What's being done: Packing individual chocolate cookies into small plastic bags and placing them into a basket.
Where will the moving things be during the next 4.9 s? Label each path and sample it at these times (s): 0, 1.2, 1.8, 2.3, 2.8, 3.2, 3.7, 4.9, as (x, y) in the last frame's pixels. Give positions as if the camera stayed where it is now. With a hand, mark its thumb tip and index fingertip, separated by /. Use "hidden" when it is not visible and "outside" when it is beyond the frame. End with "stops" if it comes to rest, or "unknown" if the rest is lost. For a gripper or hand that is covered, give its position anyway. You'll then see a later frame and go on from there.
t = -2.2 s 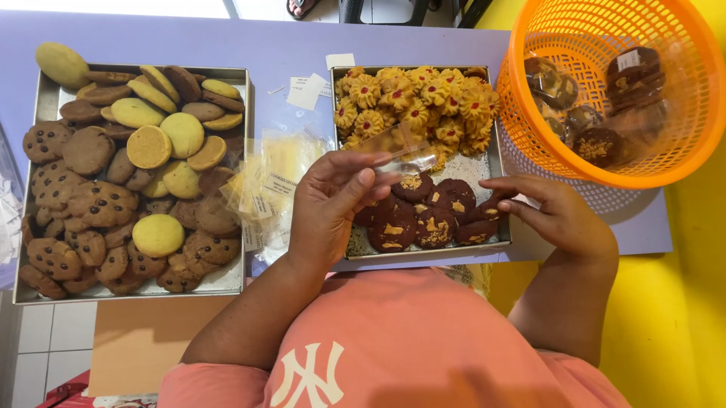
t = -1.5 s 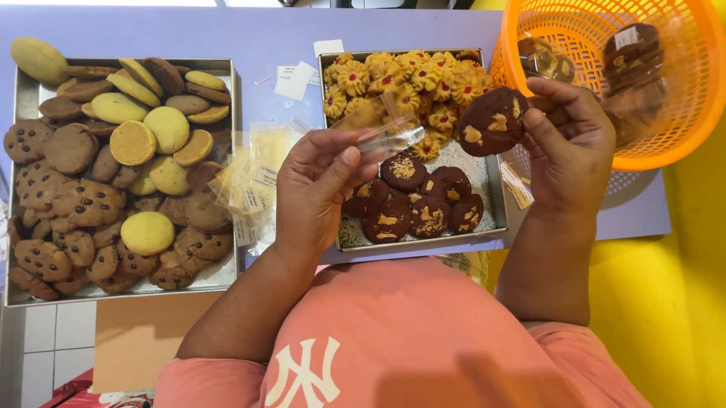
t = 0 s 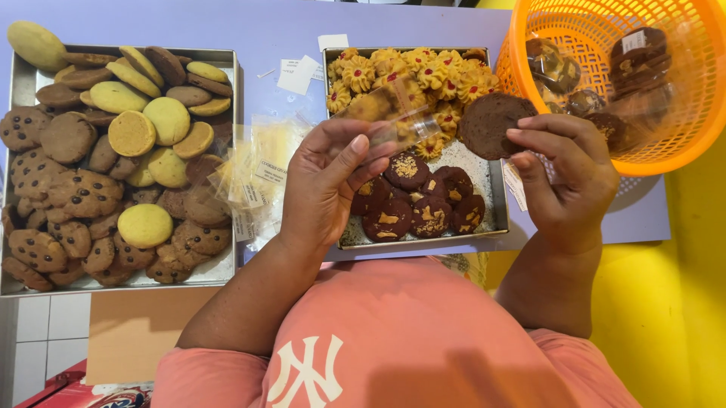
chocolate cookie with nut topping: (497, 126) (530, 115) (473, 113) (441, 126) (419, 126) (406, 134) (395, 140) (374, 158)
small clear plastic bag: (397, 118) (411, 119) (411, 130) (422, 117) (408, 116) (400, 118) (394, 121) (382, 147)
left hand: (364, 143)/(363, 132) (380, 146)/(380, 130) (391, 152)/(395, 138) (392, 151)/(394, 131) (381, 138)/(406, 104) (374, 136)/(404, 102) (373, 136)/(394, 104) (363, 148)/(381, 121)
right hand: (520, 151)/(516, 133) (557, 129)/(637, 95) (504, 123)/(541, 79) (475, 128)/(500, 66) (450, 125)/(467, 59) (437, 120)/(450, 64) (402, 150)/(420, 114) (436, 146)/(426, 127)

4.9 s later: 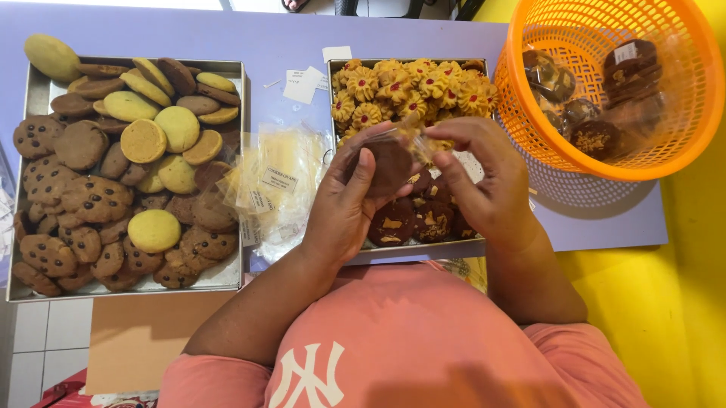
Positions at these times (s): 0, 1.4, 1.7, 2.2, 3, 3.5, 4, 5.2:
chocolate cookie with nut topping: (380, 164) (349, 157) (354, 157) (356, 158) (360, 158) (361, 156) (376, 162) (378, 163)
small clear plastic bag: (388, 154) (359, 142) (364, 144) (367, 145) (372, 145) (373, 144) (385, 150) (384, 148)
small white paper label: hidden (513, 184) (515, 185) (514, 185) (525, 181) (476, 108) (426, 134) (380, 157)
left hand: (370, 155)/(386, 130) (321, 148)/(343, 117) (331, 148)/(352, 118) (335, 148)/(354, 118) (339, 148)/(357, 119) (330, 143)/(364, 116) (348, 150)/(381, 125) (340, 143)/(380, 116)
right hand: (440, 152)/(430, 134) (520, 203)/(530, 192) (522, 205)/(529, 199) (524, 206)/(533, 202) (513, 186)/(528, 174) (460, 114)/(479, 101) (432, 127)/(441, 122) (422, 151)/(406, 134)

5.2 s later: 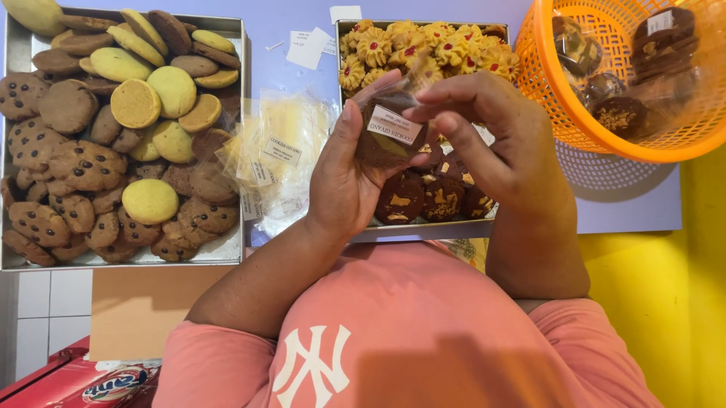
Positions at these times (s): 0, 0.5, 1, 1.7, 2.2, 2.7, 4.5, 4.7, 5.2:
chocolate cookie with nut topping: (391, 130) (387, 145) (409, 196) (432, 170) (437, 174) (426, 176) (682, 3) outside (661, 13)
small clear plastic bag: (399, 113) (403, 131) (414, 184) (443, 173) (441, 173) (431, 173) (677, 11) (667, 6) (669, 7)
small white paper label: (394, 125) (390, 142) (413, 195) (440, 165) hidden hidden hidden hidden hidden
left hand: (351, 106)/(395, 77) (393, 134)/(400, 90) (418, 172)/(442, 147) (398, 167)/(411, 122) (434, 195)/(437, 160) (437, 198)/(435, 158) (396, 167)/(401, 145) (392, 166)/(395, 143) (390, 164)/(394, 140)
right hand: (444, 117)/(426, 97) (477, 135)/(466, 105) (436, 212)/(420, 184) (460, 186)/(446, 166) (454, 183)/(460, 149) (457, 177)/(463, 174) outside outside unknown

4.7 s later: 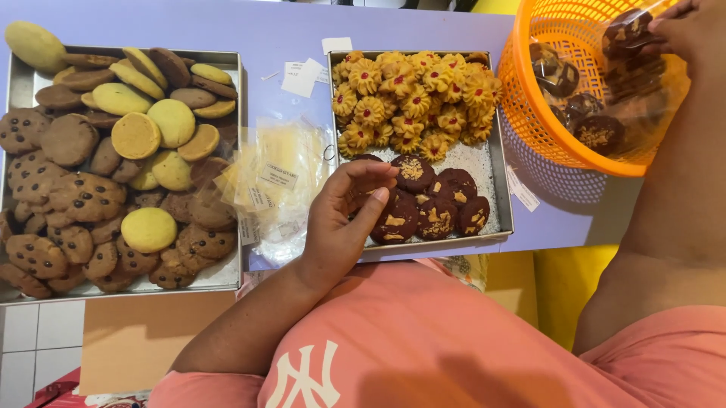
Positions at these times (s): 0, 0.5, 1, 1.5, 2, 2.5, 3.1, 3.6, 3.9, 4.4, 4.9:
chocolate cookie with nut topping: (630, 33) (623, 48) stops
small clear plastic bag: (635, 32) (634, 37) (632, 48) stops
small clear plastic bag: hidden hidden hidden hidden hidden (290, 160) (299, 154) (294, 160) (340, 186) (416, 201) (413, 191)
left hand: (384, 193)/(387, 171) (382, 190)/(386, 168) (372, 186)/(368, 152) (332, 190)/(334, 160) (316, 194)/(309, 161) (308, 185)/(310, 174) (279, 177)/(280, 151) (274, 178)/(279, 175) (319, 196)/(316, 199) (409, 205)/(408, 198) (406, 199)/(403, 189)

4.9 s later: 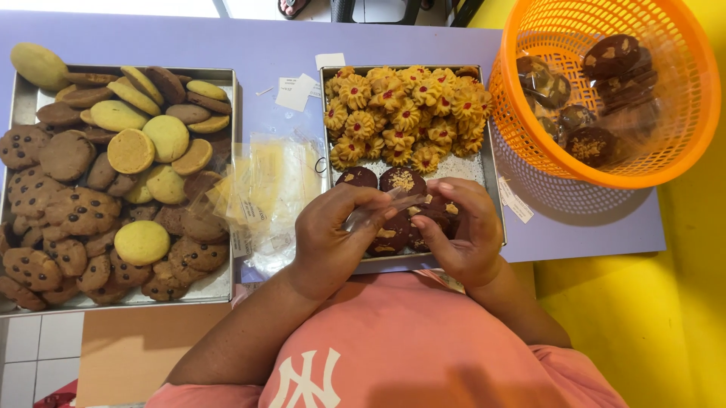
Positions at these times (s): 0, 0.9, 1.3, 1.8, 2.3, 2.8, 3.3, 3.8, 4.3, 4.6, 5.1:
small clear plastic bag: (399, 201) (388, 172) (386, 175) (416, 125) (410, 139) (414, 154) (399, 143) (394, 164) (378, 161) (414, 186) (403, 201)
small white paper label: hidden hidden hidden (380, 155) (374, 164) (380, 176) (424, 162) (536, 223) (546, 199) stops
left hand: (392, 208)/(389, 198) (397, 180)/(372, 139) (413, 190)/(399, 153) (377, 163)/(378, 133) (375, 170)/(375, 139) (379, 179)/(382, 145) (358, 170)/(365, 162) (372, 181)/(366, 159) (360, 175)/(350, 175) (388, 201)/(380, 195) (399, 218)/(396, 177)
right hand: (413, 218)/(440, 187) (450, 182)/(460, 177) (404, 187)/(405, 169) (448, 132)/(455, 133) (444, 166)/(410, 148) (438, 200)/(404, 165) (484, 193)/(463, 151) (568, 229)/(554, 213) (591, 221)/(592, 210) (509, 247)/(498, 207) (424, 235)/(407, 204)

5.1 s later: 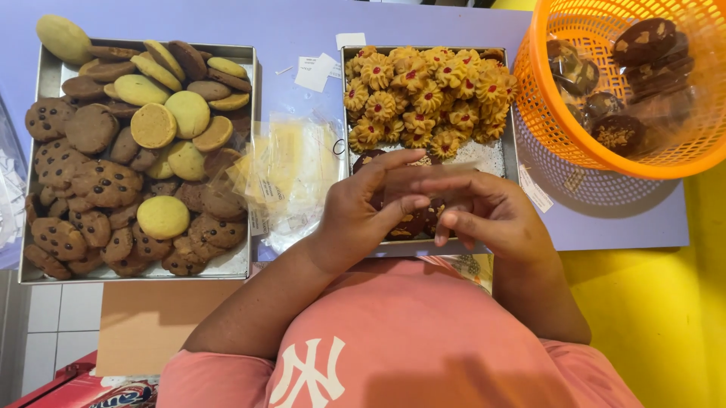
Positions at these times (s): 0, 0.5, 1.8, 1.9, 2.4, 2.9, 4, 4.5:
small clear plastic bag: (425, 181) (441, 186) (449, 183) (458, 181) (455, 178) (445, 168) (398, 143) (394, 143)
left hand: (420, 197)/(420, 156) (420, 185)/(445, 166) (415, 186)/(439, 173) (415, 185)/(439, 169) (410, 180)/(435, 172) (399, 174)/(423, 168) (370, 151)/(369, 156) (371, 147)/(364, 159)
right hand: (445, 216)/(429, 185) (431, 231)/(405, 190) (431, 210)/(400, 197) (434, 209)/(400, 194) (435, 214)/(404, 191) (447, 215)/(422, 193) (481, 167)/(495, 150) (486, 150)/(491, 136)

